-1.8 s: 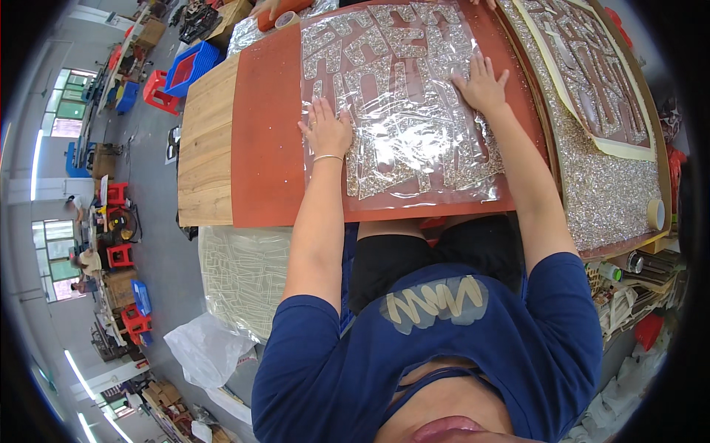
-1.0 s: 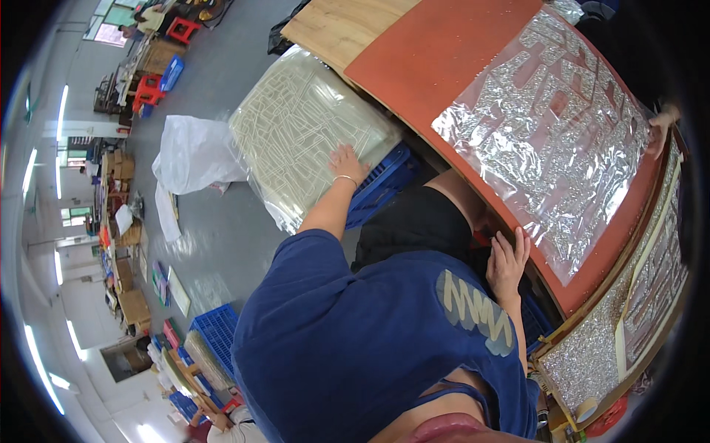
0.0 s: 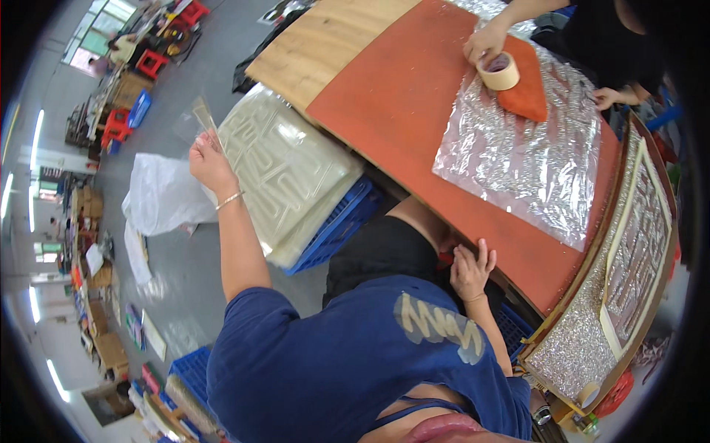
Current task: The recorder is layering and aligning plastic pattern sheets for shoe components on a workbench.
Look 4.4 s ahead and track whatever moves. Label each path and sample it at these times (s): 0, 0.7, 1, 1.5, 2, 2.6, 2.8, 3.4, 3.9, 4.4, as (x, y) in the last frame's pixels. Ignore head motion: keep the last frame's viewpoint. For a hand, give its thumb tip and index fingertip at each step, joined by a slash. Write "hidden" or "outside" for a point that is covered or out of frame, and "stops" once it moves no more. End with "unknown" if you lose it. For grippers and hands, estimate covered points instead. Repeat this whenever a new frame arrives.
clear plastic pattern sheet with shoe outlines: (227, 166) (463, 140) (467, 135) (526, 130) (524, 143) (530, 139) (521, 140) (504, 140) (526, 133) (530, 128)
left hand: (197, 138)/(209, 136) (498, 270)/(510, 263) (495, 271)/(507, 260) (503, 267)/(511, 258) (505, 258)/(513, 247) (509, 280)/(520, 251) (482, 182)/(476, 153) (463, 126)/(435, 94) (459, 133)/(447, 101) (475, 118)/(447, 89)
right hand: (459, 261)/(458, 250) (519, 113)/(494, 114) (499, 117)/(478, 107) (573, 164)/(578, 151) (571, 168)/(574, 162) (543, 166)/(556, 153) (546, 166)/(560, 154) (561, 159)/(569, 154) (563, 150)/(573, 145) (568, 141)/(577, 138)

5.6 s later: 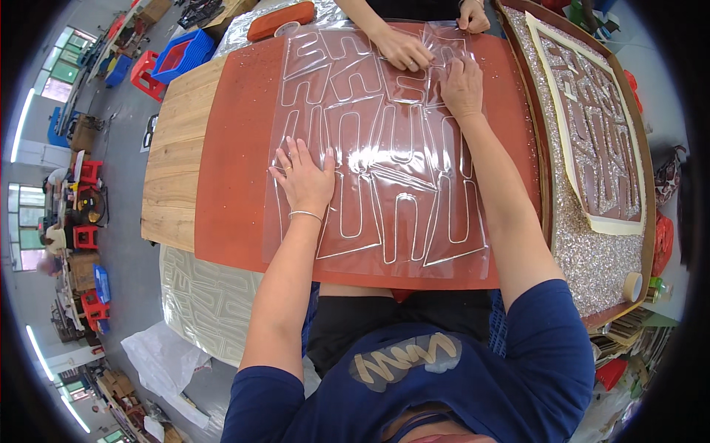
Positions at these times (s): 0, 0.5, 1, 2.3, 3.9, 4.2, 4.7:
left hand: (329, 154)/(295, 141) (329, 149)/(297, 129) (335, 56)/(319, 45) (339, 42)/(338, 27) (307, 71)/(312, 52) (300, 43)/(311, 33) (292, 54)/(293, 51)
right hand: (444, 70)/(451, 57) (378, 90)/(377, 73) (391, 66)/(387, 45) (373, 137)/(360, 108) (397, 147)/(387, 124) (398, 148)/(388, 124) (402, 145)/(394, 121)

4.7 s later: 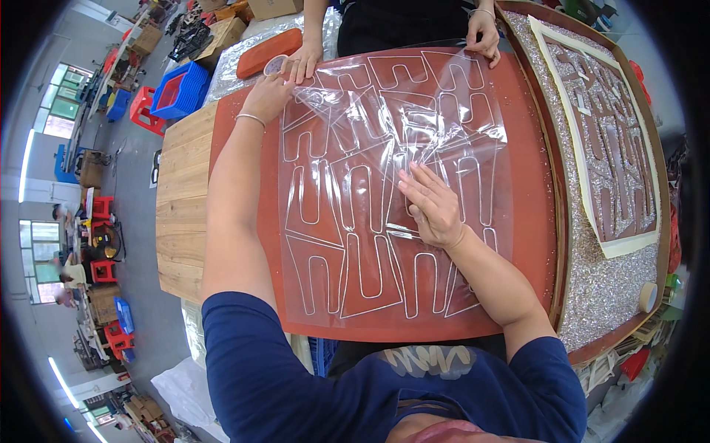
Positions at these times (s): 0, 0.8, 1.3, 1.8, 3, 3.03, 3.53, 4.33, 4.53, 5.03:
clear plastic pattern sheet with shoe outlines: (395, 183) (388, 198) stops
thin transparent backing film: (395, 183) (392, 188) (380, 251) (377, 327) (381, 351) (381, 351) (385, 330) (399, 322) (390, 310) (388, 332)
left hand: (286, 96)/(287, 92) (281, 137)/(281, 139) (258, 228)/(260, 224) (272, 357)/(270, 354) (267, 379)/(265, 377) (266, 377)/(264, 371) (441, 415)/(450, 404) (417, 394)/(439, 385) (425, 390)/(432, 370) (400, 393)/(399, 391)
right hand: (414, 204)/(403, 182) (426, 211)/(412, 191) (438, 303)/(424, 293) (446, 391)/(435, 388) (465, 413)/(460, 416) (465, 414)/(459, 418) (453, 412)/(437, 422) (483, 226)/(477, 207) (483, 229)/(481, 210) (479, 240)/(476, 218)

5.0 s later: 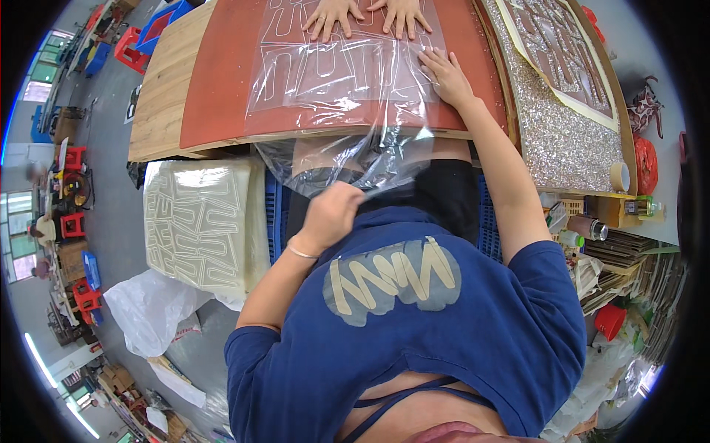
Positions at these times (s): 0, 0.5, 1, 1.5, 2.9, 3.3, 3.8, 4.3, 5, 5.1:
thin transparent backing film: (344, 138) (311, 127) (240, 135) (260, 120) (77, 210) (107, 99) outside (191, 62) (191, 95) (195, 80)
left hand: (360, 202)/(358, 197) (253, 188)/(238, 183) (174, 206)/(173, 198) (131, 198)/(131, 192) (83, 308)/(87, 307) (85, 251)/(82, 252) (189, 115)/(184, 115) (147, 130)/(145, 136) (173, 159)/(161, 173) (177, 159)/(167, 179)
right hand: (425, 70)/(420, 53) (405, 105)/(407, 86) (444, 84)/(441, 61) (409, 122)/(409, 100) (159, 218)/(161, 212) outside unknown

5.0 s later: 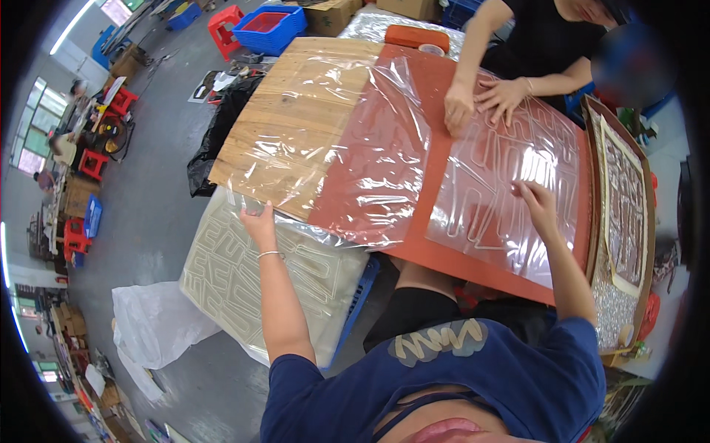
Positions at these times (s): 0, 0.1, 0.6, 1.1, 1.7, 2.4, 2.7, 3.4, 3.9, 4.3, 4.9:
thin transparent backing film: (333, 155) (345, 140) (345, 140) (345, 140) (345, 140) (346, 129) (363, 143) (376, 140) stops
cut-out stencil with masking tape border: (623, 205) (623, 205) (623, 205) (623, 205) (623, 205) (623, 205) (623, 205) (623, 205) (620, 211) (633, 196) (658, 203)
left hand: (266, 202)/(242, 207) (271, 205)/(246, 216) (449, 243)/(443, 221) (447, 242)/(440, 229) (419, 211)/(410, 203) (366, 151)/(347, 158) (370, 188)/(349, 204) (393, 245)/(370, 234) (379, 241)/(367, 243) (519, 302)/(531, 278) (538, 299)/(536, 275)
right hand: (522, 188)/(515, 182) (548, 227)/(543, 223) (556, 264)/(565, 253) (535, 268)/(537, 257) (587, 280)/(594, 267) (576, 279)/(576, 271) (575, 278)/(574, 271) (600, 274)/(606, 265) (609, 272)/(610, 264) (654, 253)/(654, 251) (671, 255)/(672, 249)

